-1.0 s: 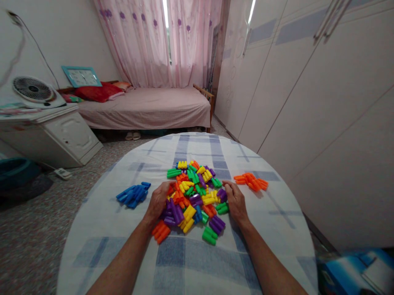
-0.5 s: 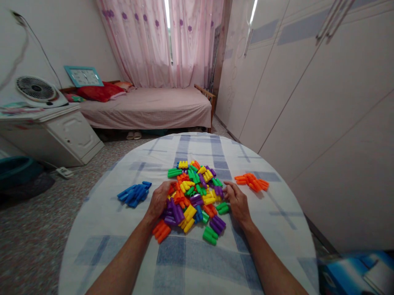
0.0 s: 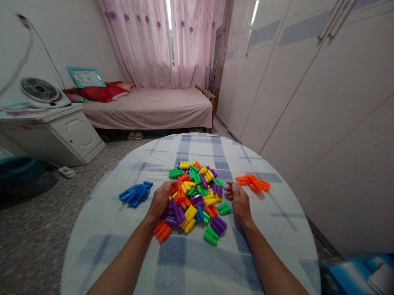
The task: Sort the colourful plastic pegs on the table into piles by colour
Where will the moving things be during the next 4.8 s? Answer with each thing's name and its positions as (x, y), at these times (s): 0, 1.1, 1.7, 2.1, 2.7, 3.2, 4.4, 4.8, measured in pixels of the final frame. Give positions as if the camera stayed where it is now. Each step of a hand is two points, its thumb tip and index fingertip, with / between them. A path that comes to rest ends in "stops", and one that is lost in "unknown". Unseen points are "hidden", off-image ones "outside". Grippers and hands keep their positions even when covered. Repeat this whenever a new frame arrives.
right hand: (234, 184)/(227, 184) (232, 184)/(226, 184) (231, 185)/(226, 184) (230, 185)/(226, 184) (230, 186)/(225, 185) (230, 186)/(225, 185) (204, 186)/(208, 184) (215, 174)/(215, 176)

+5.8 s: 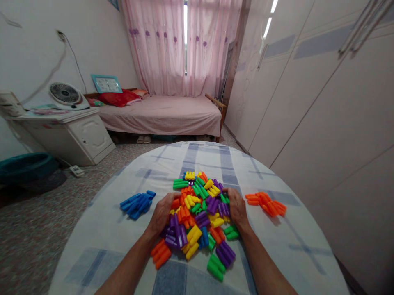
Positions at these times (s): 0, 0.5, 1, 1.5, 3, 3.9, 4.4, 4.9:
purple three-tube peg block: (224, 210) (224, 210) (226, 219) stops
right hand: (230, 190)/(222, 192) (230, 189)/(225, 187) (234, 189)/(225, 186) (220, 196)/(219, 186) (218, 196)/(214, 189) (220, 195)/(215, 190) (223, 193)/(220, 187) (223, 194)/(220, 189)

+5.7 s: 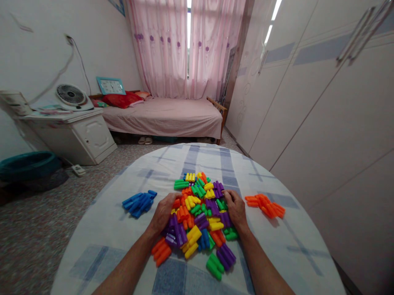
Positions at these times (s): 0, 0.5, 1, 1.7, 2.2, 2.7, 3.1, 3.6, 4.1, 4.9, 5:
right hand: (226, 193)/(222, 193) (227, 193)/(223, 190) (229, 192)/(224, 190) (229, 192)/(224, 190) (228, 192)/(223, 190) (228, 192)/(224, 190) (228, 192)/(223, 190) (229, 192)/(224, 190) (219, 196)/(214, 200) (232, 191)/(224, 191) (232, 190)/(224, 191)

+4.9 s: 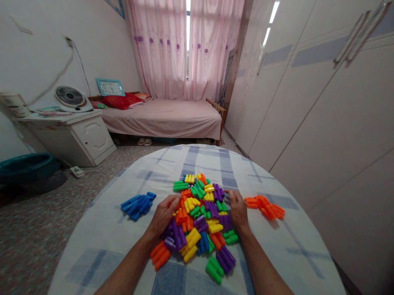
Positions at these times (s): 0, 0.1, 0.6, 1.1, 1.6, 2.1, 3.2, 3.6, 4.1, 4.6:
left hand: (179, 200)/(184, 197) (181, 203)/(183, 198) (178, 203)/(183, 198) (177, 203)/(182, 197) (176, 199)/(178, 193) (174, 196)/(181, 193) (172, 196)/(180, 194) (173, 196)/(180, 194) (163, 192)/(177, 191) (164, 192)/(177, 192)

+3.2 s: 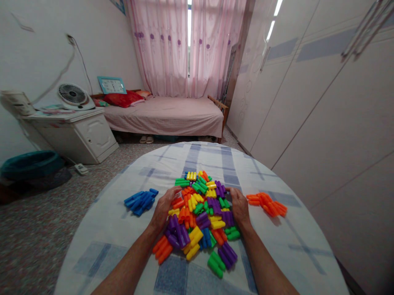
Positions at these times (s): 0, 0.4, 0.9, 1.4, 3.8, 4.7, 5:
left hand: (174, 192)/(182, 190) (175, 192)/(182, 191) (165, 188)/(179, 188) (167, 188)/(179, 189) unknown
right hand: (233, 189)/(225, 190) (233, 189)/(225, 190) (233, 189)/(225, 190) (233, 189)/(225, 189) (229, 190)/(223, 191) (219, 193)/(215, 194) (231, 190)/(225, 191)

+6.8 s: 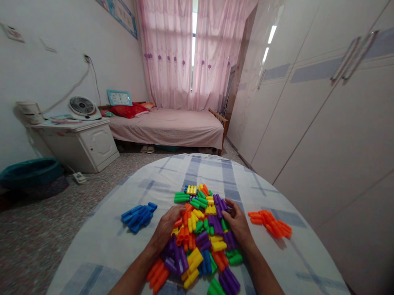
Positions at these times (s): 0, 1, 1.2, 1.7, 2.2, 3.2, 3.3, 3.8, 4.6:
purple peg block: (219, 204) (197, 219) (193, 218) (193, 213) (185, 207) (182, 212) stops
purple peg block: (224, 206) (209, 217) (210, 219) (214, 217) (220, 209) (218, 215) stops
left hand: (179, 214)/(188, 212) (189, 224)/(190, 212) (188, 221)/(190, 216) (184, 218)/(186, 212) (180, 213)/(181, 207) (175, 207)/(183, 202) (175, 207)/(183, 202) (176, 208)/(184, 203) (178, 209)/(186, 205)
right hand: (223, 211)/(225, 200) (209, 217)/(206, 207) (208, 217)/(204, 207) (209, 219)/(208, 207) (224, 207)/(221, 209) (232, 204)/(225, 205) stops

